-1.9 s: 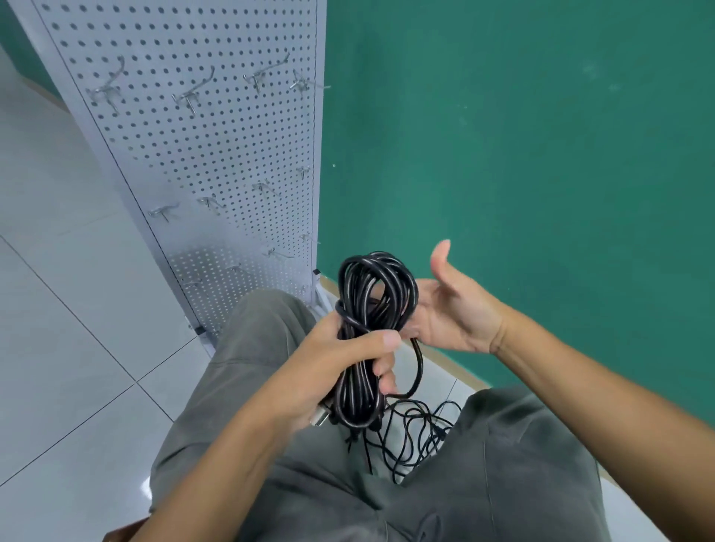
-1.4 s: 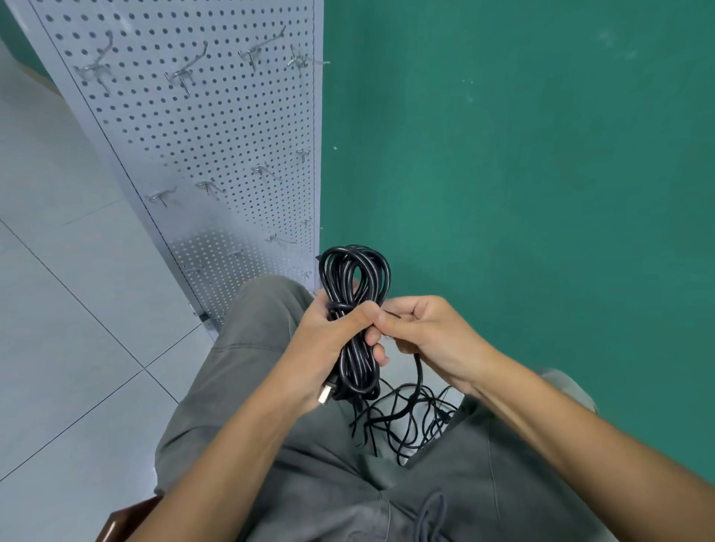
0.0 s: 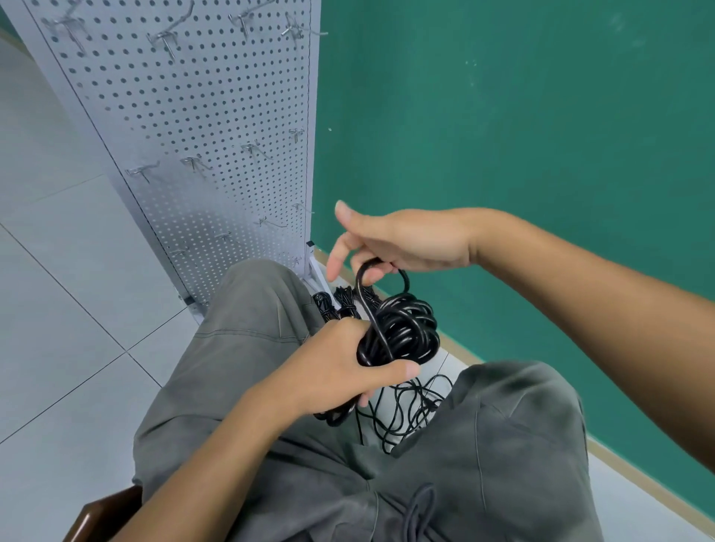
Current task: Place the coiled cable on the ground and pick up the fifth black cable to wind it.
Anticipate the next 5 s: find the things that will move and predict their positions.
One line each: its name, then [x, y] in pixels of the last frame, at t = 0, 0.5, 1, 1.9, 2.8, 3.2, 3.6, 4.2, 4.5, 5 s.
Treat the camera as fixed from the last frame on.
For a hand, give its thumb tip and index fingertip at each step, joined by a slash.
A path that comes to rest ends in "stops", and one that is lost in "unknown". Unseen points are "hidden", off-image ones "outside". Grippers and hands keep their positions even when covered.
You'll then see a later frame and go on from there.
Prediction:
black extension cable: [385, 346] [364, 314] [353, 317] [372, 343] [352, 317] [352, 315] [353, 322] [355, 332] [384, 351] [404, 352]
left hand: [413, 362]/[384, 367] [379, 296]/[366, 294] [366, 289]/[366, 297] [411, 365]/[373, 361] [370, 299]/[364, 293] [366, 286]/[364, 293] [377, 298]/[370, 309] [327, 276]/[385, 319] [384, 301]/[415, 311] [427, 332]/[427, 342]
right hand: [333, 204]/[331, 281] [398, 215]/[325, 284] [369, 313]/[356, 316] [379, 314]/[409, 329] [392, 248]/[347, 302] [371, 312]/[372, 325] [372, 330]/[401, 349] [401, 338]/[425, 357] [400, 301]/[400, 320] [336, 287]/[346, 282]

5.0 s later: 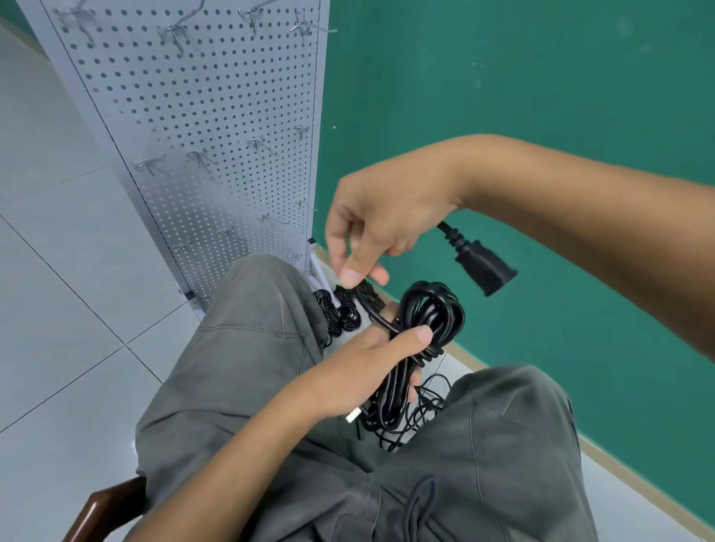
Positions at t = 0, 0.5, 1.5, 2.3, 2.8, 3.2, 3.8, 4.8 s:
black extension cable: [409, 349] [404, 318] [374, 311] [396, 351] [388, 341] [378, 331] stops
left hand: [433, 329]/[431, 339] [411, 315]/[403, 260] [375, 281]/[400, 292] [407, 328]/[411, 332] [391, 309]/[397, 320] [376, 296]/[383, 300] [381, 303]/[382, 297] [383, 309]/[385, 285]
right hand: [344, 283]/[354, 278] [417, 260]/[409, 272] [441, 295]/[419, 305] [463, 312]/[450, 323] [457, 295]/[452, 279] [414, 315]/[427, 296] [403, 320]/[405, 294] [402, 310]/[398, 292]

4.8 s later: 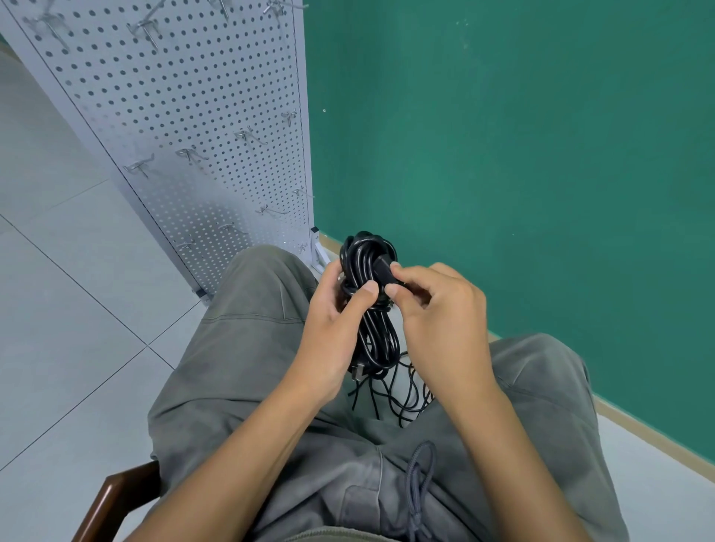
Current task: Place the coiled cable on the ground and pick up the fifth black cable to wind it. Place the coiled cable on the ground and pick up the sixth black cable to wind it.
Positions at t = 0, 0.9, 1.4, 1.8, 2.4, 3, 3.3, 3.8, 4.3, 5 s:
black extension cable: [371, 304] [380, 299] [384, 305] [388, 319] [396, 289] [378, 277] [378, 299] [381, 312] [376, 307] [374, 312]
black extension cable: [400, 391] [400, 391] [400, 391] [400, 391] [400, 391] [400, 391] [400, 391] [400, 391] [417, 380] [429, 329]
left hand: [374, 284]/[375, 260] [381, 284]/[390, 260] [357, 265]/[379, 266] [376, 285]/[375, 278] [386, 222]/[376, 241] [373, 243]/[368, 249] [378, 272]/[369, 277] [379, 299]/[369, 301] [375, 284]/[375, 283] [395, 285]/[388, 285]
right hand: [394, 284]/[389, 266] [403, 275]/[408, 269] [416, 281]/[417, 270] [410, 296]/[419, 282] [438, 260]/[428, 238] [429, 265]/[425, 264] [431, 297]/[427, 296] [420, 332]/[419, 334] [420, 345]/[429, 358] [427, 278]/[420, 294]

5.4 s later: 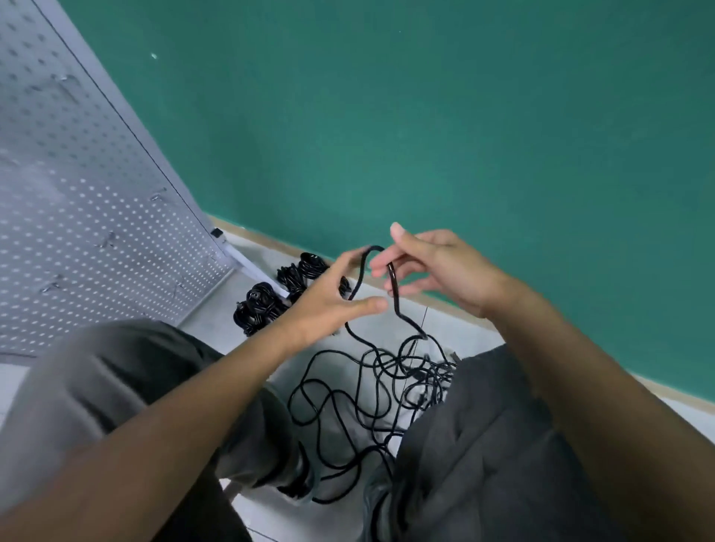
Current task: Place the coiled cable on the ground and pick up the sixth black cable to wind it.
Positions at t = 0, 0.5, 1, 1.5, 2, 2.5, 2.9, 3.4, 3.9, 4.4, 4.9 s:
black extension cable: [389, 346] [406, 400] hidden hidden hidden hidden hidden hidden hidden hidden hidden
left hand: [388, 301]/[375, 250] [404, 212]/[375, 157] unknown
right hand: [390, 228]/[374, 267] [509, 59]/[449, 55] [293, 460]/[265, 411] unknown

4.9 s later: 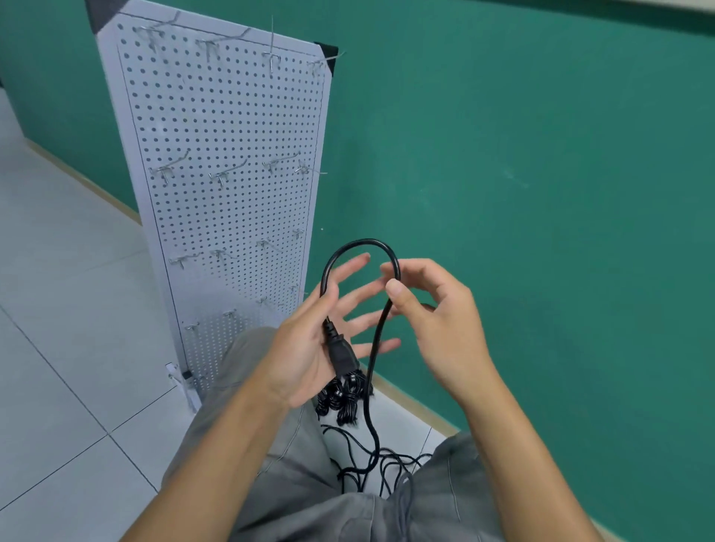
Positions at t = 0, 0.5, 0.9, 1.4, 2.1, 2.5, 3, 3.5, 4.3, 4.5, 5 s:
black extension cable: [380, 307] [384, 329] [382, 322] [312, 298] [297, 314] [363, 342] [380, 330] [368, 324] [376, 335] [379, 334] [387, 343]
left hand: [342, 280]/[374, 263] [378, 295]/[423, 332] [378, 298]/[390, 329] [313, 273]/[321, 292] [290, 287]/[296, 307] [365, 329]/[358, 357] [379, 342]/[370, 358] [377, 321]/[384, 355] [379, 320]/[374, 352] [386, 327]/[383, 357] [399, 329]/[399, 363]
right hand: [390, 283]/[385, 273] [403, 278]/[378, 251] [407, 283]/[389, 246] [345, 325]/[308, 341] [352, 355]/[371, 364] [388, 331]/[382, 333] [393, 321]/[417, 325] [392, 298]/[420, 312] [419, 289]/[395, 293] [421, 278]/[404, 280] [423, 272]/[384, 270]

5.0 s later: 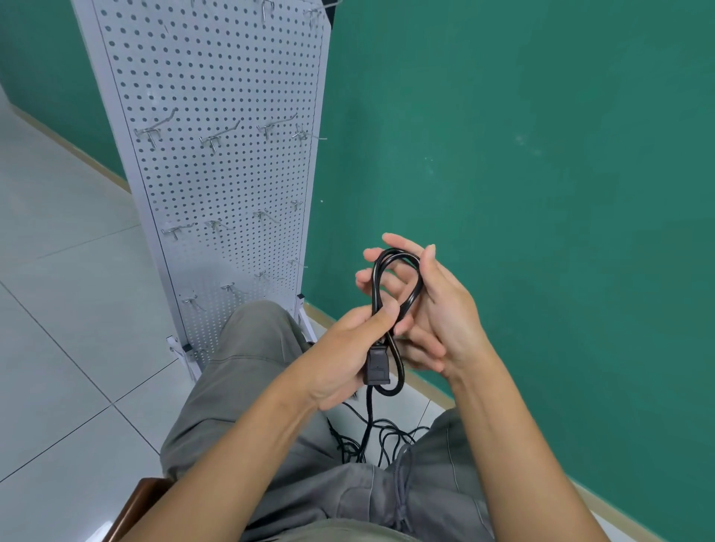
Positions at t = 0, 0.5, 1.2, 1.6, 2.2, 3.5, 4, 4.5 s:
black extension cable: [389, 315] [366, 301] [215, 256] [279, 275] [353, 305] [375, 313] [376, 316] [324, 287]
left hand: [402, 300]/[401, 336] [379, 275]/[379, 312] [182, 219]/[221, 249] [277, 245]/[292, 282] [360, 277]/[369, 319] [398, 307]/[396, 337] [395, 315]/[399, 339] [332, 252]/[342, 287]
right hand: [428, 241]/[387, 238] [404, 238]/[367, 234] [302, 361]/[303, 378] [344, 306]/[325, 298] [363, 287]/[389, 276] [407, 233]/[380, 236] [392, 252]/[365, 250] [400, 261]/[333, 280]

